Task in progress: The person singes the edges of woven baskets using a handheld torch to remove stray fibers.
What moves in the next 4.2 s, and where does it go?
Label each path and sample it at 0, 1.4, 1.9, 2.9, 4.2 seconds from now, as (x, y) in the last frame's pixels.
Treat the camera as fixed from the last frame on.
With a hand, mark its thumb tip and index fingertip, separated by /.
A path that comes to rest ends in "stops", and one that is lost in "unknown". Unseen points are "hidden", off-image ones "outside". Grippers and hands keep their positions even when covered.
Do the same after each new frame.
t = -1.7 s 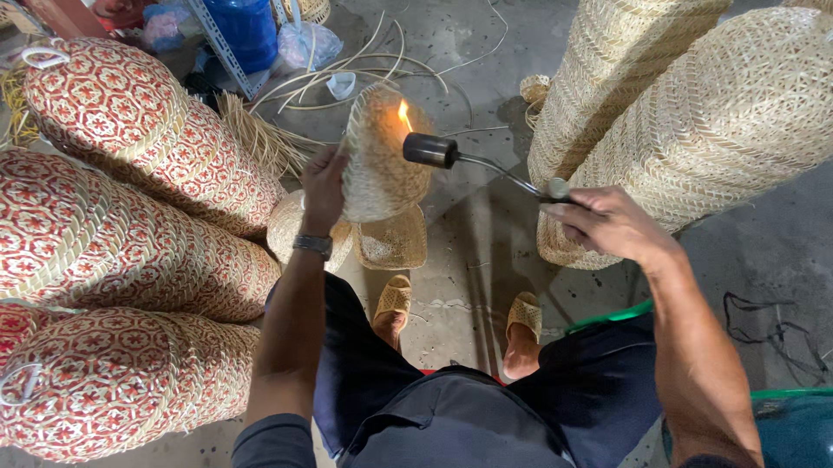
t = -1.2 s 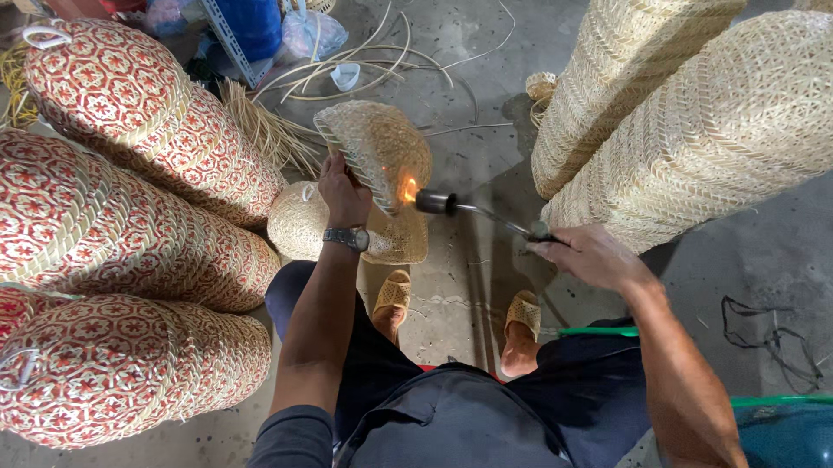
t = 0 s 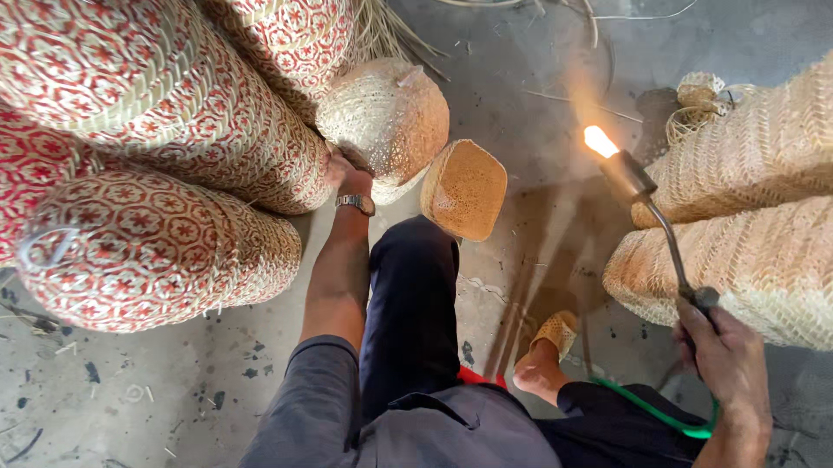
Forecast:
handheld gas torch: (666, 227) (698, 152) (692, 164) (693, 161) (737, 182)
woven basket lid with white loop: (383, 120) (370, 117) (387, 122) (427, 169) (427, 169)
square woven basket: (465, 190) (465, 190) (465, 190) (442, 209) outside
left hand: (335, 140)/(341, 138) (400, 139)/(379, 105) (375, 119)/(377, 102) (442, 207)/(427, 193) outside
right hand: (685, 305)/(680, 331) (700, 221)/(693, 232) (692, 223)/(686, 240) (683, 210)/(673, 225) (712, 231)/(699, 254)

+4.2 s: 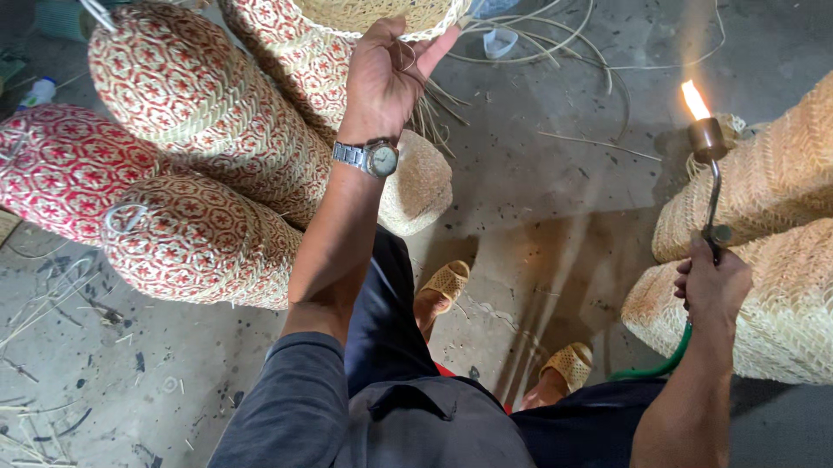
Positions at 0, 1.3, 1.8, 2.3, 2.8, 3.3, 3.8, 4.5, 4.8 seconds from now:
handheld gas torch: (715, 189) (602, 157) (646, 147) (670, 147) (683, 136) (651, 121) (642, 136) (696, 136) (698, 137)
square woven basket: (380, 10) (457, 8) (481, 20) (510, 38) (520, 73) (531, 96) (538, 103) (550, 124) (567, 161)
left hand: (401, 20)/(405, 22) (455, 90)/(411, 68) (460, 114)/(424, 85) (469, 127)/(438, 82) (473, 149)/(451, 106) (474, 150)/(467, 94) (477, 153)/(470, 95) (507, 190)/(495, 165) (522, 228)/(508, 205)
right hand: (696, 237)/(687, 260) (605, 237)/(617, 233) (646, 225)/(667, 232) (662, 223)/(687, 241) (672, 212)/(693, 231) (641, 201)/(658, 207) (635, 205)/(655, 214) (631, 207)/(636, 230) (632, 207)/(637, 221)

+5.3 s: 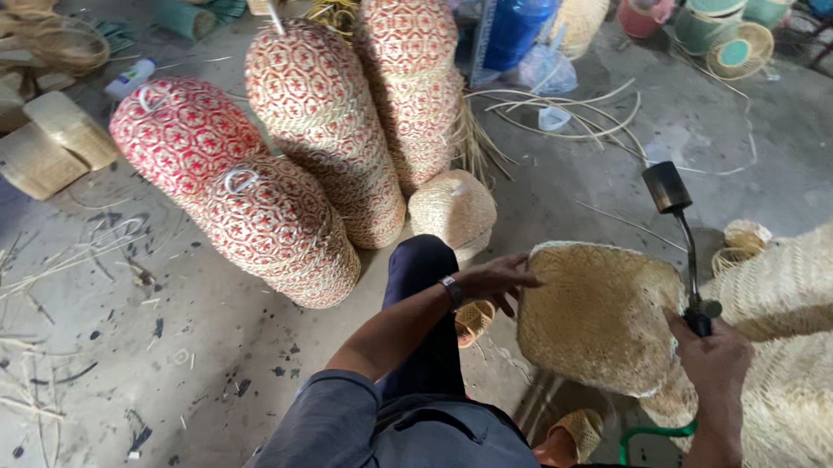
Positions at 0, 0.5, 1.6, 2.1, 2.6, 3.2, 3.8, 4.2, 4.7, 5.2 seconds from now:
handheld gas torch: (690, 254) (719, 235) (585, 257) (580, 245) (603, 246) (650, 263) (671, 261) (689, 256) (689, 255) (629, 259)
square woven basket: (601, 316) (604, 306) (563, 167) (556, 167) (553, 163) (553, 163) (555, 163) (556, 173) (567, 199) (605, 229)
left hand: (535, 280)/(539, 264) (535, 279)/(541, 265) (502, 212)/(493, 186) (502, 215)/(488, 188) (505, 221)/(486, 193) (505, 221)/(493, 198) (500, 211)/(495, 193) (499, 210)/(495, 195) (509, 219)/(511, 204) (542, 233)/(546, 227)
right hand: (670, 319)/(682, 333) (695, 309)/(699, 328) (597, 298)/(616, 309) (592, 289)/(604, 298) (612, 293)/(624, 302) (653, 318)/(663, 334) (672, 313)/(680, 327) (689, 310)/(699, 320) (688, 303)/(698, 313) (640, 304)/(650, 313)

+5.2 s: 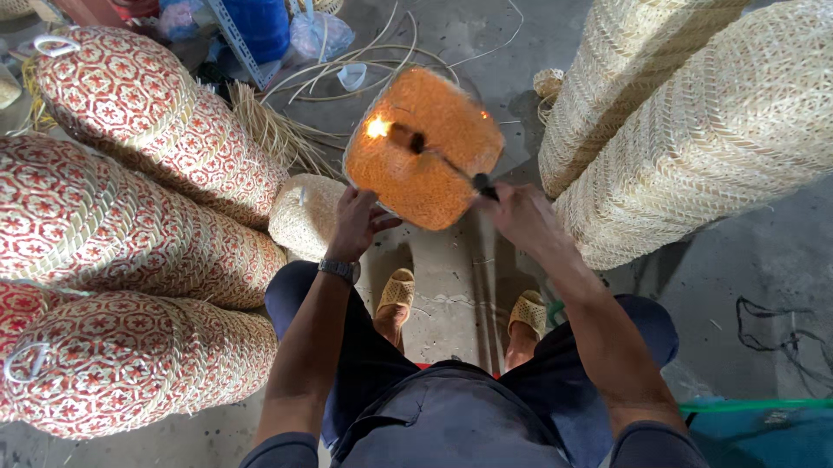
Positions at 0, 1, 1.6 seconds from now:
handheld gas torch: (450, 165) (474, 173) (525, 159)
square woven basket: (423, 149) (421, 149) (384, 156)
left hand: (374, 186)/(378, 177) (372, 185)/(371, 174) (333, 154)/(331, 128)
right hand: (478, 198)/(493, 199) (502, 215)/(502, 204) (546, 203)/(564, 219)

